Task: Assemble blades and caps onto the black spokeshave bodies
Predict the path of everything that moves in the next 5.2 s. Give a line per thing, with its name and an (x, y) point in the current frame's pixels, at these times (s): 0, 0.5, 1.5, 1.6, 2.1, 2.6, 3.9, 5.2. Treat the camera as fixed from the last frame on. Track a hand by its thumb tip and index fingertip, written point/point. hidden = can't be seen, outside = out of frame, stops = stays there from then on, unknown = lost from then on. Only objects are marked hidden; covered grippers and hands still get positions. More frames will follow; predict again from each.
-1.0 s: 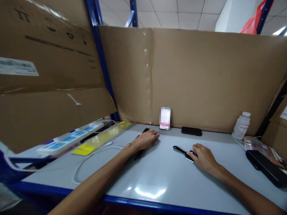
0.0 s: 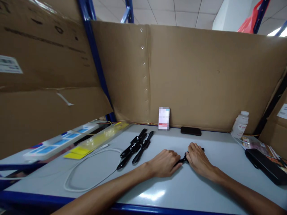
left hand: (181, 165)/(176, 164) (176, 161)/(171, 158) (179, 162)/(184, 152) stops
right hand: (188, 152)/(187, 155) (188, 155)/(184, 156) (178, 127)/(177, 129) (176, 123)/(172, 123) (170, 119)/(168, 116) (169, 115)/(168, 109) (169, 115)/(170, 109) (165, 129)/(168, 127)

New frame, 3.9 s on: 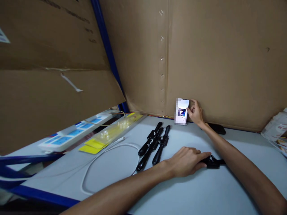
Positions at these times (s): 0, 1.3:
right hand: (188, 108)/(190, 101) (182, 123)/(184, 121)

